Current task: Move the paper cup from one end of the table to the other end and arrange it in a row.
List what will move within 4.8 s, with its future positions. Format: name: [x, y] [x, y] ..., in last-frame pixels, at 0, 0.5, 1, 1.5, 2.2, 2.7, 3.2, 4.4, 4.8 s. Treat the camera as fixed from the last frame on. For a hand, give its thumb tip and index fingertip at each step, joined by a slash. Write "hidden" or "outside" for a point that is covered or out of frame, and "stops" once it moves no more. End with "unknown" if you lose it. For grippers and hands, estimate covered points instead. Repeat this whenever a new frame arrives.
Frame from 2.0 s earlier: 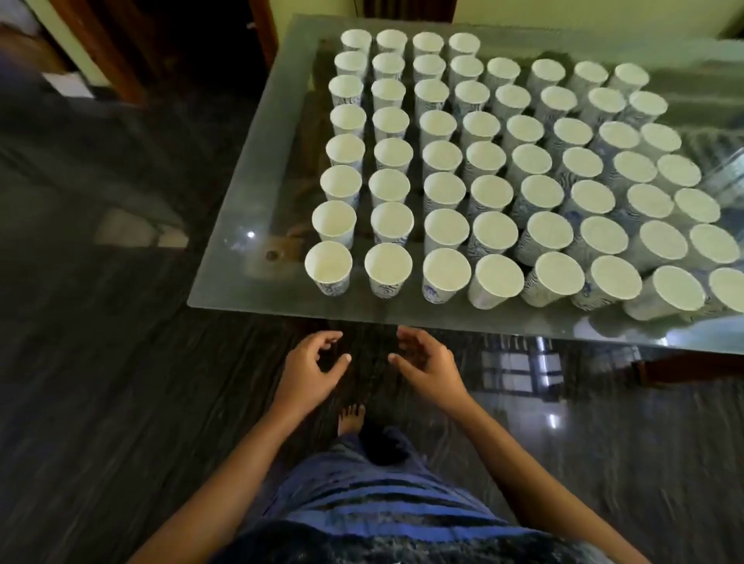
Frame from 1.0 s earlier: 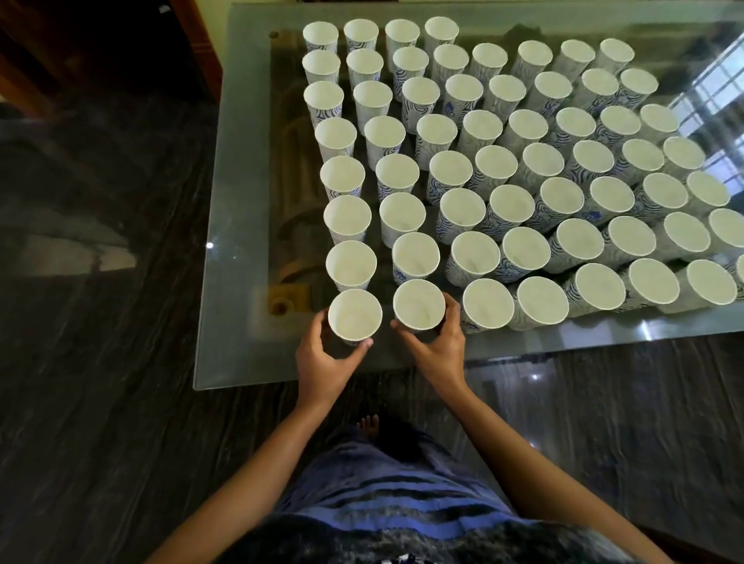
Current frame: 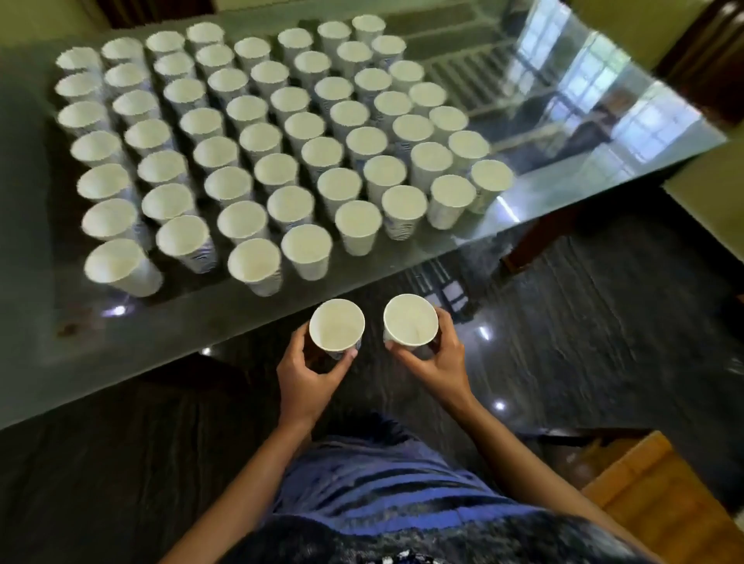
white paper cup with blue pattern: [337, 328] [503, 268] [579, 146] [600, 95] [667, 72] stops
white paper cup with blue pattern: [410, 323] [566, 283] [626, 155] [645, 93] [698, 92] stops
white paper cup with blue pattern: [450, 200] [450, 200] [450, 200] hidden hidden hidden hidden [450, 197] [485, 193]
white paper cup with blue pattern: [489, 184] [489, 184] [489, 184] [489, 184] [489, 184] [489, 184] [489, 184] [479, 184] [523, 179]
left hand: [354, 354]/[321, 325] [513, 291]/[491, 258] [581, 170]/[562, 145] [611, 115]/[586, 99] [665, 93]/[648, 76] [655, 104]/[633, 82] [615, 136]/[604, 122] [470, 202]/[435, 198] [506, 201]/[471, 194]
right hand: [389, 347]/[417, 309] [546, 292]/[581, 267] [601, 170]/[632, 147] [637, 107]/[651, 86] [689, 105]/[697, 86] [687, 112]/[697, 97] [655, 147]/[663, 134] [488, 202]/[478, 171] [528, 196]/[523, 168]

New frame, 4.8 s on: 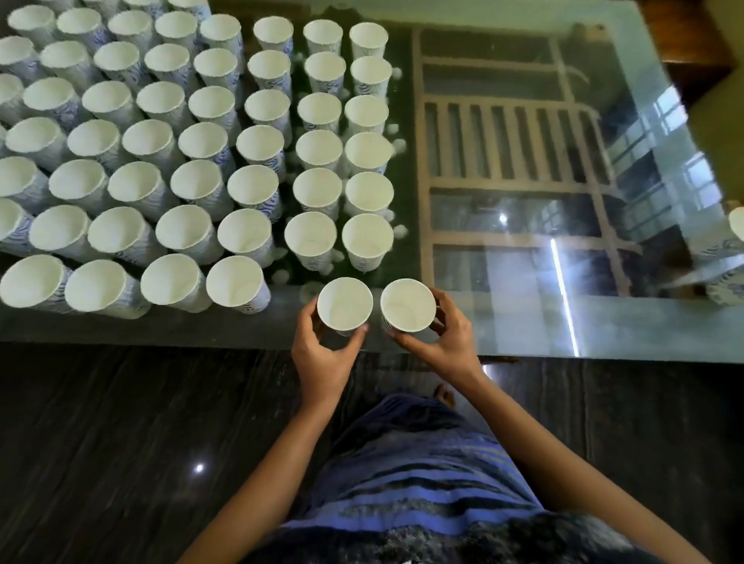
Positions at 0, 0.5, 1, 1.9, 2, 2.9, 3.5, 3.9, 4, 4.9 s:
white paper cup with blue pattern: [345, 306] [563, 342] outside outside outside outside [728, 175] [734, 182] [733, 182] [727, 185]
white paper cup with blue pattern: [408, 307] [627, 361] outside outside outside outside [699, 144] [694, 156] [694, 156] [687, 159]
left hand: [364, 327]/[325, 301] [576, 373]/[549, 326] outside outside outside outside [731, 176]/[723, 189] [731, 180]/[734, 195] [730, 181]/[735, 195] [733, 181]/[728, 201]
right hand: [391, 335]/[418, 293] [612, 385]/[654, 358] outside outside outside outside [732, 150]/[696, 133] [727, 161]/[692, 144] [726, 162]/[693, 143] [726, 166]/[682, 147]

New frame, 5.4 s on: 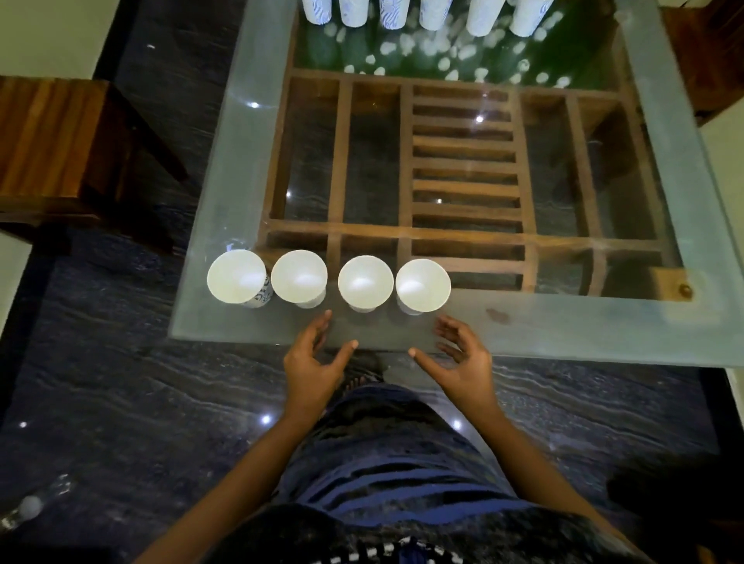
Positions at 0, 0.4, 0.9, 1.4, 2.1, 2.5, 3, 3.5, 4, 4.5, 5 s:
white paper cup with blue pattern: outside outside outside outside outside outside outside outside [142, 125] [54, 336] [193, 458]
white paper cup with blue pattern: [317, 9] [317, 9] [317, 9] [317, 9] [317, 9] [317, 9] outside [283, 42] [92, 178] outside [133, 528]
left hand: [354, 346]/[333, 313] [284, 379]/[263, 356] [52, 333]/[15, 309] [70, 156]/[55, 125] outside outside outside [273, 1]/outside [127, 137]/[173, 138] [54, 337]/[84, 357] [172, 460]/[233, 455]
right hand: [410, 354]/[433, 319] [322, 383]/[326, 344] [79, 336]/[86, 296] [126, 158]/[150, 136] [252, 3]/[288, 4] outside outside [260, 16]/[284, 28] [95, 146]/[75, 165] [11, 336]/outside [125, 481]/[127, 552]

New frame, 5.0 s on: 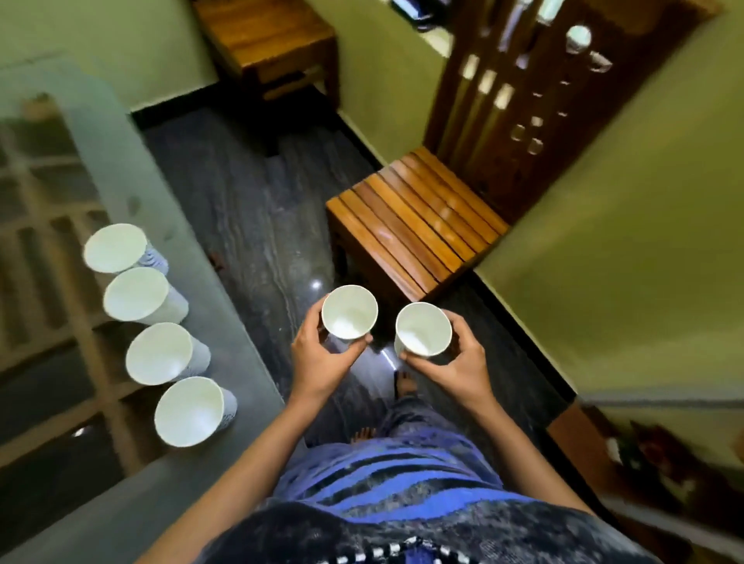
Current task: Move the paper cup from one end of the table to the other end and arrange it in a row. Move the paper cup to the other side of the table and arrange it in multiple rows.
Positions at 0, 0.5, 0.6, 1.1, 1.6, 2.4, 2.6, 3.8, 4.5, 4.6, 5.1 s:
white paper cup with blue pattern: [349, 314] [278, 236] [263, 231] [145, 165] [83, 167] [104, 205] stops
white paper cup with blue pattern: [422, 331] [333, 199] [310, 187] [188, 130] [96, 134] [90, 170] [90, 171] [96, 176] stops
left hand: [369, 338]/[337, 298] [306, 241]/[257, 241] [294, 234]/[244, 237] [178, 167]/[125, 174] [115, 163]/[61, 186] [126, 189]/[101, 231] [128, 191]/[105, 232] [125, 140]/[113, 142] outside outside outside
right hand: [402, 359]/[428, 316] [335, 227]/[323, 184] [317, 216]/[302, 171] [198, 155]/[172, 113] [125, 150]/[75, 122] [125, 170]/[63, 165] [125, 172]/[62, 166] [96, 124]/[51, 130] outside outside outside

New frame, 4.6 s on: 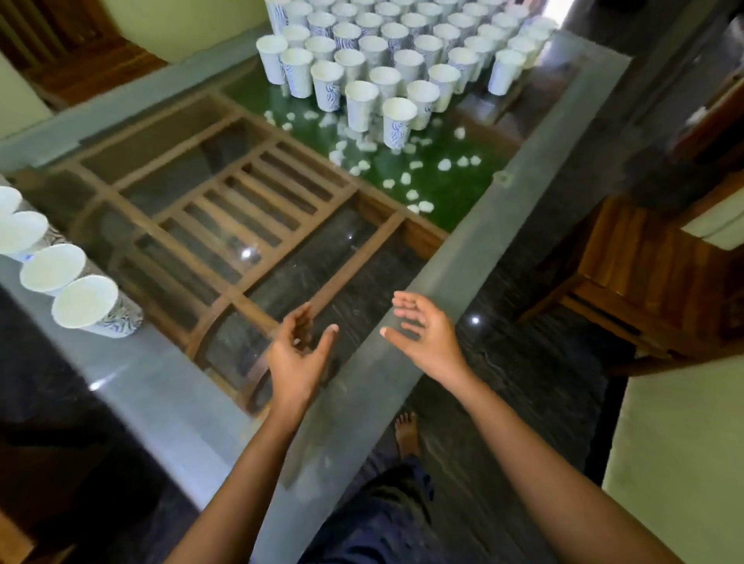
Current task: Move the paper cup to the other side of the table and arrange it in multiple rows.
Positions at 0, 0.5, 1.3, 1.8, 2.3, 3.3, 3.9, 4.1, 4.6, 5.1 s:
white paper cup with blue pattern: [398, 122] [398, 122] [397, 116] [372, 148] [253, 237] [149, 259] stops
white paper cup with blue pattern: [422, 101] [422, 101] [421, 101] [400, 121] [301, 199] [198, 227] stops
white paper cup with blue pattern: [360, 105] [360, 105] [360, 105] [360, 105] [360, 105] [360, 105] [360, 105] [360, 105] [360, 103] [340, 109]
left hand: [334, 326]/[311, 305] [418, 183]/[392, 171] [417, 118]/[384, 115] [393, 151]/[361, 142] [277, 233]/[234, 243] [195, 263]/[141, 280] [353, 156]/[328, 153] [385, 119]/[353, 116] [380, 104]/[345, 100] [359, 112]/[325, 105]
right hand: [379, 331]/[391, 298] [435, 190]/[438, 168] [417, 118]/[423, 102] [402, 136]/[399, 115] [304, 221]/[293, 187] [214, 247]/[206, 202] [373, 155]/[373, 134] [405, 122]/[407, 103] [383, 102]/[389, 82] [369, 109]/[373, 91]

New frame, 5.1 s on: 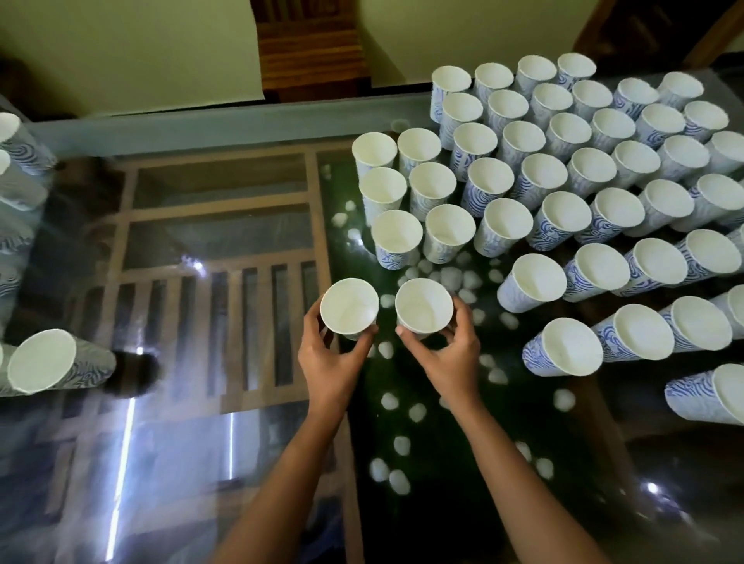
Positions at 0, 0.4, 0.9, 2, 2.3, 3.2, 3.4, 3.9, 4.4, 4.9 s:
white paper cup with blue pattern: [349, 308] [126, 300] outside outside outside hidden hidden hidden hidden outside
white paper cup with blue pattern: [423, 307] [219, 305] [54, 268] [86, 295] [85, 296] [90, 300] stops
white paper cup with blue pattern: [532, 283] [532, 283] [532, 283] [532, 283] [532, 283] [532, 283] [532, 283] [532, 281] [453, 312] [158, 440]
white paper cup with blue pattern: [564, 349] [564, 349] [564, 349] [564, 349] [564, 349] [564, 349] [564, 349] [557, 350] [507, 356] [256, 423]
left hand: [370, 330]/[324, 297] [157, 321]/[88, 286] outside [19, 319]/outside [8, 315]/outside [435, 365]/[423, 328] [515, 365]/[492, 323] [550, 305]/[510, 254] [471, 338]/[431, 294] [175, 469]/[121, 425]
right hand: [393, 331]/[433, 298] [181, 335]/[228, 284] [32, 304]/[52, 249] [64, 329]/[73, 274] [73, 332]/[77, 272] [476, 389]/[500, 362] [545, 400]/[580, 385] [542, 359]/[585, 339] [482, 376]/[523, 345] [207, 470]/[253, 414]

